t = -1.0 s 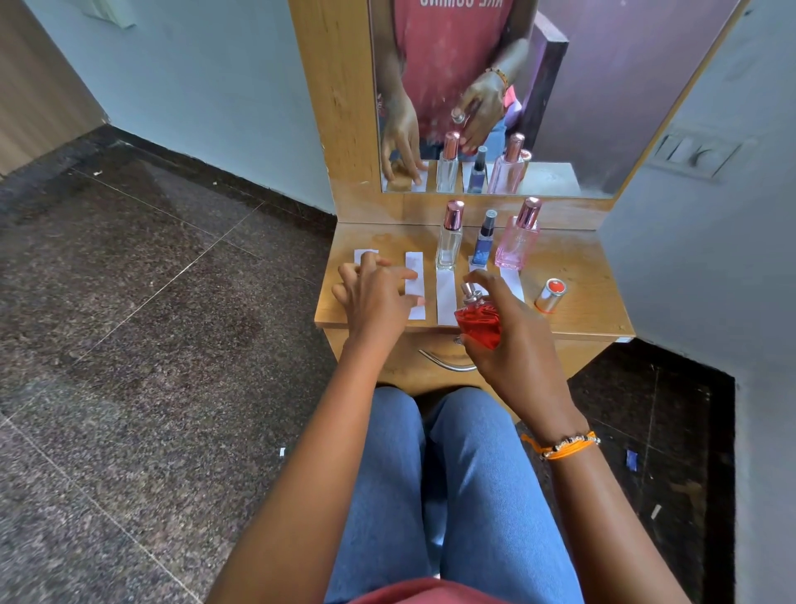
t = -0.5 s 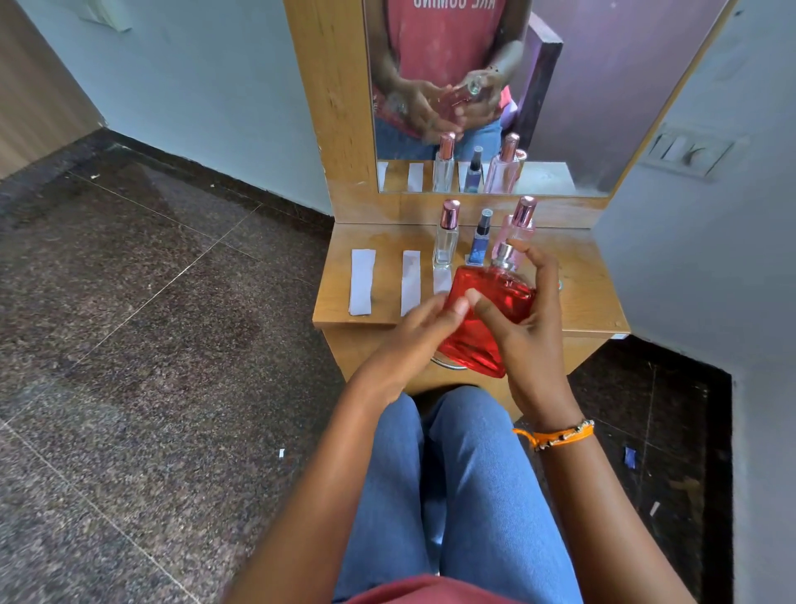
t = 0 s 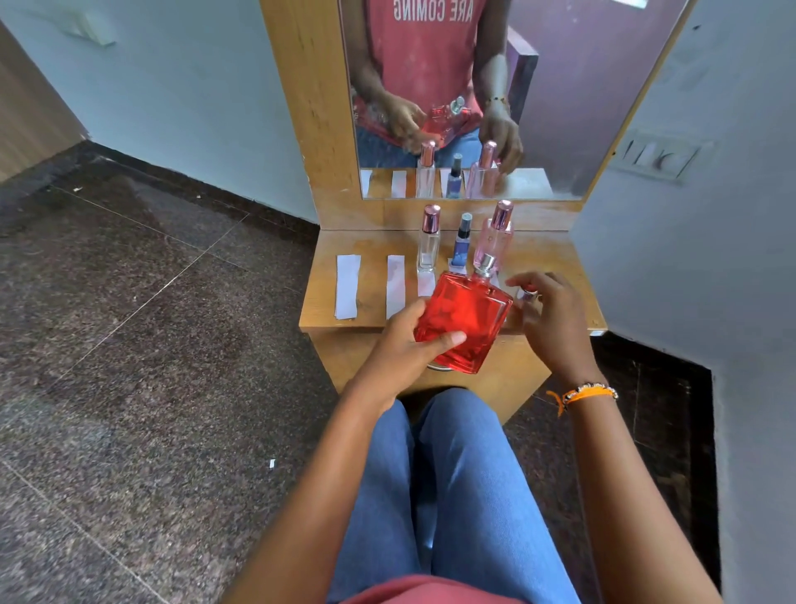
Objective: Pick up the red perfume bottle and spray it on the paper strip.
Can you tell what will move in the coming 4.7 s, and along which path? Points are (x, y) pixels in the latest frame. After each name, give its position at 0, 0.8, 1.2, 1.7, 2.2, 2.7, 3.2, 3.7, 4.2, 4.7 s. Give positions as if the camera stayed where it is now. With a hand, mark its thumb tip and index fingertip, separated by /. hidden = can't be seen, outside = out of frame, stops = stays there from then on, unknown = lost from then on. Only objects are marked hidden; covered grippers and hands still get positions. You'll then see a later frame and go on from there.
red perfume bottle: (464, 320) (452, 327) (457, 329) (447, 313) (419, 307) (420, 314) (407, 299) (384, 255) (391, 225) (392, 232)
silver perfume cap with red top: (527, 296) (482, 276) (484, 274) (485, 271) (453, 258) (445, 257) (432, 240) (402, 192) (390, 178) (391, 188)
left hand: (464, 334)/(458, 305) (451, 342)/(446, 309) (452, 342)/(451, 315) (446, 326)/(438, 287) (420, 319)/(399, 285) (418, 325)/(404, 294) (393, 299)/(406, 276) (352, 261)/(368, 253) (381, 310)/(395, 295) (384, 315)/(398, 303)
right hand: (524, 307)/(506, 287) (485, 280)/(466, 251) (481, 278)/(466, 253) (483, 268)/(475, 252) (445, 265)/(441, 253) (446, 255)/(436, 233) (422, 316)/(387, 215) (384, 271)/(382, 187) (379, 246)/(397, 168) (384, 253)/(398, 177)

